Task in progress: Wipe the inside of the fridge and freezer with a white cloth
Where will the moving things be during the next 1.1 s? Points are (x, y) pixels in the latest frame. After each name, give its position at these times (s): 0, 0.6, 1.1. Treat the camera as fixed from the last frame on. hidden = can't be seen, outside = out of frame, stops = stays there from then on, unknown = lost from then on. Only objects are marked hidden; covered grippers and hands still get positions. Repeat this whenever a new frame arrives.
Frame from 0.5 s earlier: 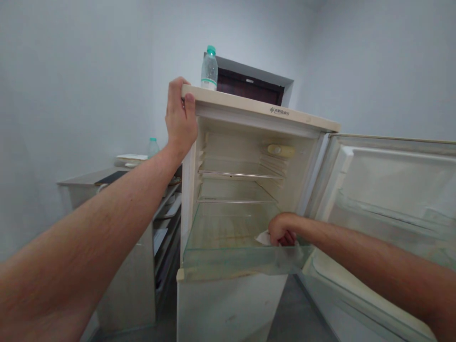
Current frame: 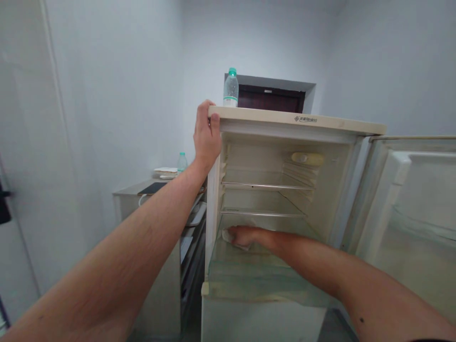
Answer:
white cloth: (278, 256) (260, 254) (276, 265)

